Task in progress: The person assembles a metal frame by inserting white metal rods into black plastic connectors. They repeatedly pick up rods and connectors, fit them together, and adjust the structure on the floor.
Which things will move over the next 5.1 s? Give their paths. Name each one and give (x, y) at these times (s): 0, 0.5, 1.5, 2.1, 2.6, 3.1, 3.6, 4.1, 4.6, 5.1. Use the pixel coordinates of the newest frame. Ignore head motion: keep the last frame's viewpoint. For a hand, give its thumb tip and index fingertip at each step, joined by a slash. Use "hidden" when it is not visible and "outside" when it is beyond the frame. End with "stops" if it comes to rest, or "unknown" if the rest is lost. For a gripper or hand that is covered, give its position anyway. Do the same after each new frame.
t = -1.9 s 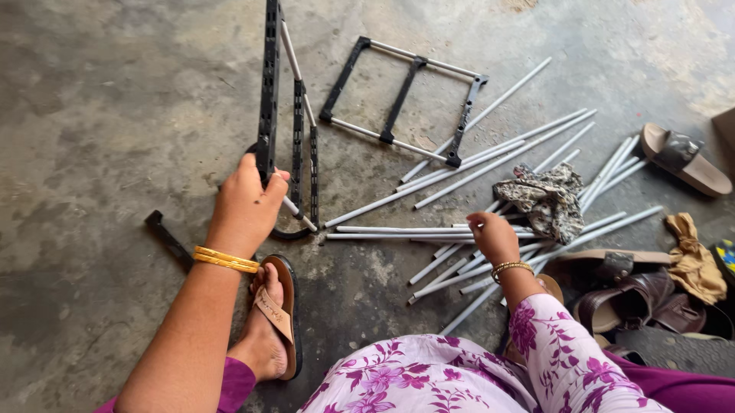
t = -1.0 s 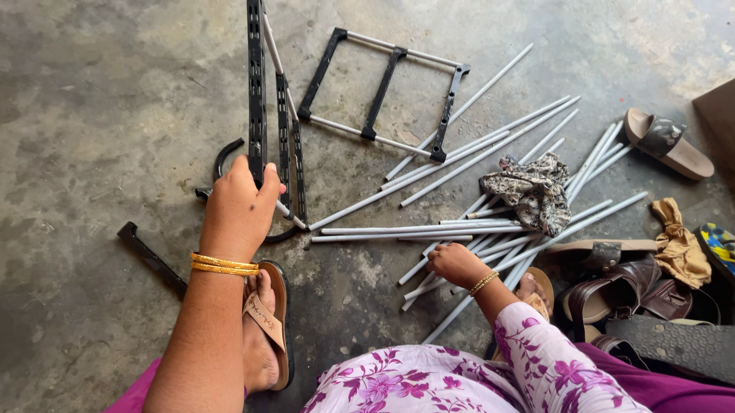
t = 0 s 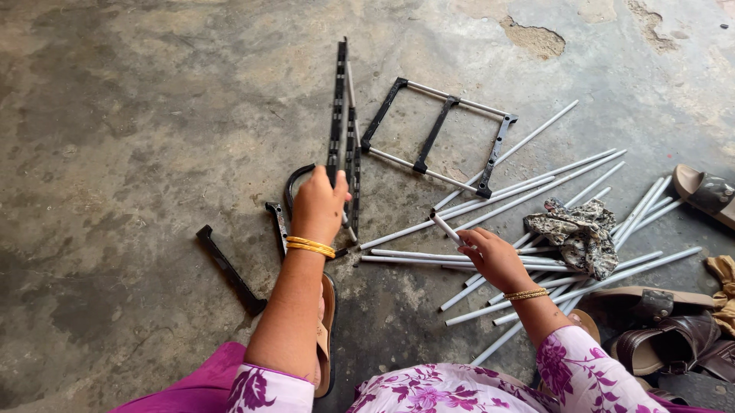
ladder-like frame of black bars and white rods: (348, 161) (389, 154) (390, 148) (389, 149) (388, 138) (384, 134) (376, 145) (376, 156) (361, 180) (364, 188)
short white metal rod: (457, 237) (497, 192) (420, 168) (404, 186) (398, 173) (375, 170) (354, 174) (346, 169) (292, 162) (272, 178)
short white metal rod: hidden (468, 284) (468, 284) (468, 284) (468, 284) (468, 284) (468, 284) (479, 295) (503, 197) (467, 45)
left hand: (342, 170)/(337, 182) (397, 197)/(381, 207) (407, 209)/(391, 203) (404, 212)/(393, 206) (399, 188)/(381, 160) (388, 185)/(378, 169) (377, 183)/(361, 161) (373, 179)/(359, 161) (330, 173)/(333, 159) (320, 188)/(326, 175)
right hand: (460, 250)/(458, 237) (461, 205)/(466, 192) (403, 202)/(400, 180) (390, 212)/(389, 194) (384, 203)/(386, 185) (455, 238)/(458, 233) (494, 287)/(497, 283) (507, 305)/(505, 299) (548, 174)/(537, 172) (528, 13)/(526, 14)

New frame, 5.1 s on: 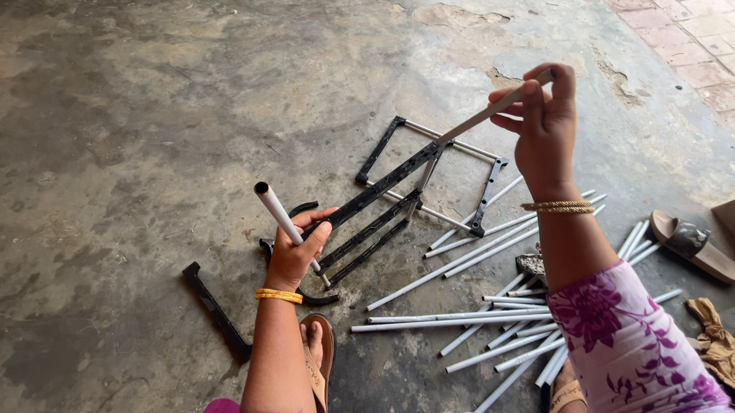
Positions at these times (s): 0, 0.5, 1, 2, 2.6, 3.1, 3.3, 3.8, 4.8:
ladder-like frame of black bars and white rods: (370, 227) (372, 235) (377, 242) (378, 239) (380, 240) (380, 239) (381, 240) (378, 239) (418, 195)
short white metal rod: (280, 215) (279, 215) (268, 207) (262, 212) (256, 215) (256, 216) (261, 213) (265, 193) (310, 261)
short white metal rod: (494, 110) (484, 105) (506, 125) (505, 107) (494, 119) (489, 119) (491, 125) (484, 126) (312, 159)
left hand: (327, 226)/(332, 212) (328, 227)/(335, 216) (318, 218)/(326, 219) (314, 220)/(324, 220) (311, 221)/(321, 222) (310, 221)/(320, 221) (314, 222)/(322, 223) (313, 235)/(306, 221) (350, 251)/(365, 257)
right hand: (532, 80)/(529, 80) (511, 69)/(510, 70) (538, 98)/(518, 101) (524, 97)/(498, 120) (496, 132)/(482, 149) (491, 139)/(478, 156) (493, 138)/(477, 157) (461, 187)/(459, 167) (536, 176)/(532, 160)

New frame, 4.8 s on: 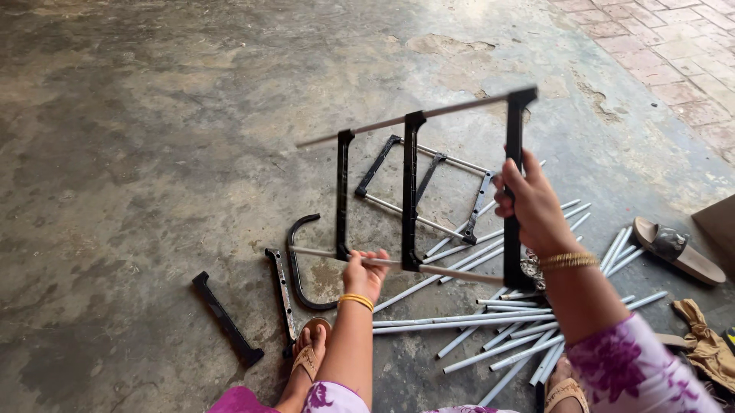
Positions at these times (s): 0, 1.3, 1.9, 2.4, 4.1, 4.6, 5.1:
ladder-like frame of black bars and white rods: (410, 192) (374, 197) (365, 199) (367, 199) (367, 206) stops
short white metal rod: (314, 252) (318, 233) (314, 234) stops
short white metal rod: (318, 141) (410, 268) (406, 264) stops
left hand: (350, 250)/(364, 254) (356, 125)/(344, 55) (338, 168)/(329, 119) (322, 160)/(329, 119) unknown
right hand: (507, 164)/(504, 152) (351, 132)/(348, 114) (331, 138)/(348, 109) (456, 22)/outside (472, 188)/(455, 203) (467, 186)/(450, 204) (466, 191)/(457, 205)

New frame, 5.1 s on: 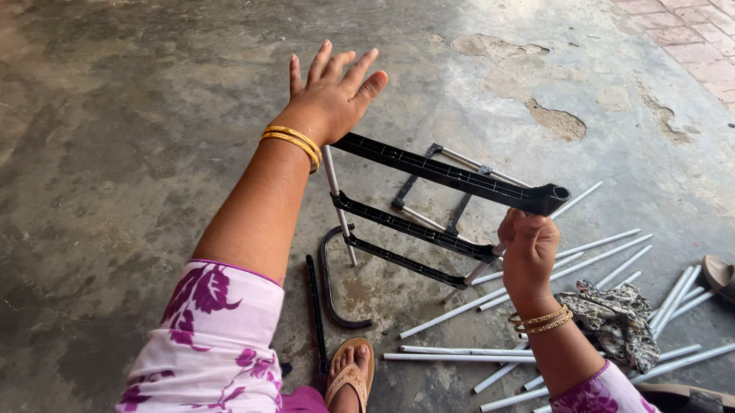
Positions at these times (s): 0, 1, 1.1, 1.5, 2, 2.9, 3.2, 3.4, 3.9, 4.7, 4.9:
ladder-like frame of black bars and white rods: (413, 228) (419, 141) (413, 151) (423, 195) (407, 239) (401, 249) (402, 250) (400, 249) (405, 222) (390, 218) (387, 222)
short white metal rod: (353, 255) (517, 238) (535, 249) (655, 210) (350, 142) (318, 146) (319, 145) (324, 135) (366, 74) (364, 77) (393, 68)
short white metal rod: (454, 294) (643, 97) (662, 89) (508, 15) (568, 187) (530, 163) (528, 172) (529, 166) (536, 155) (511, 211) (513, 218)
black plastic connector bar: (316, 313) (316, 313) (316, 313) (316, 313) (316, 313) (316, 313) (316, 313) (316, 313) (316, 313) (303, 280) (307, 249)
left hand: (384, 78)/(374, 50) (304, 86)/(300, 106) (295, 102)/(296, 119) (350, 169)/(331, 134) (368, 193)/(365, 184) (335, 192)/(338, 190) (341, 195)/(338, 189) (318, 203)/(291, 171) (316, 315)/(302, 309) (311, 298)/(311, 288) (314, 272)/(323, 260)
right hand: (539, 223)/(521, 235) (553, 164)/(546, 155) (546, 143)/(529, 134) (466, 141)/(478, 122) (391, 204)/(395, 184) (456, 221)/(483, 195) (484, 216)/(486, 198) (486, 213)/(486, 203) (480, 205)/(488, 189) (460, 235)/(474, 216) (454, 243)/(463, 232)

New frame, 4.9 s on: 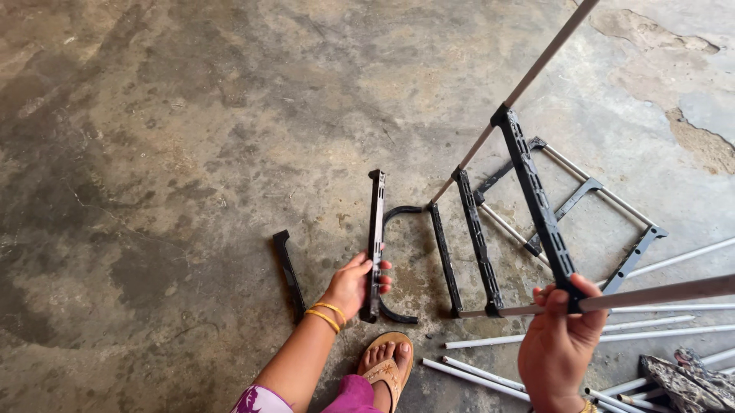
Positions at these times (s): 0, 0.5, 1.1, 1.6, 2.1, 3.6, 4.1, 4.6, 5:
ladder-like frame of black bars and white rods: (477, 241) (475, 248) (489, 316) (495, 328) (474, 367) (469, 267) (460, 291) (458, 279) (457, 278)
short white metal rod: (551, 50) (514, 48) (565, 75) (597, 127) (582, 153) (536, 140) (543, 143) (541, 136) (531, 136)
short white metal rod: (660, 293) (580, 296) (548, 286) (520, 316) (492, 365) (508, 368) (525, 372) (525, 363) (521, 358)
black plastic connector bar: (374, 244) (443, 216) (596, 196) (557, 228) (557, 274) outside outside outside outside
left hand: (369, 261)/(381, 251) (441, 228)/(447, 210) (562, 172)/(550, 178) (528, 177)/(537, 193) (522, 219)/(529, 239) (522, 302)/(559, 269) (507, 288)/(516, 228) (503, 281)/(486, 220) (501, 279)/(484, 219)
right hand: (559, 293)/(575, 285) (510, 310)/(520, 281) (500, 337)/(503, 310) (482, 371)/(489, 344) (462, 412)/(461, 384) (720, 192)/(710, 143) outside/(695, 176) outside/(704, 161) (690, 196)/(694, 137)

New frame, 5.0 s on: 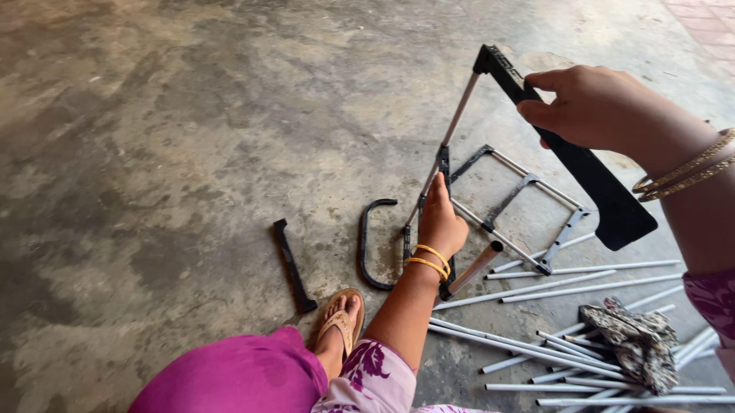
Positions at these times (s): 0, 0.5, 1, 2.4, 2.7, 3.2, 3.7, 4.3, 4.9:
ladder-like frame of black bars and white rods: (423, 218) (422, 216) (423, 213) (419, 219) (441, 237) (443, 227) stops
short white metal rod: (461, 109) (462, 107) (465, 104) (459, 104) (462, 103) (465, 95) (463, 97) (466, 94) (468, 94)
short white metal rod: (473, 270) (476, 264) (481, 263) (473, 267) (473, 272) (470, 284) (467, 290) stops
black plastic connector bar: (559, 138) (535, 140) (518, 145) (595, 107) (592, 121) (579, 136) (593, 135) (602, 111) (587, 118)
left hand: (453, 214)/(438, 172) (454, 214)/(437, 172) (456, 211)/(439, 169) (452, 215)/(435, 168) (458, 184)/(426, 134) (475, 86)/(470, 107) (472, 87)/(472, 112) stops
right hand: (525, 109)/(531, 85) (511, 107)/(529, 104) (498, 113)/(527, 117) (539, 81)/(547, 103) (538, 90)/(562, 112) (531, 99)/(532, 95) (549, 116)/(551, 85) (576, 95)/(561, 76) (557, 120)/(558, 87)

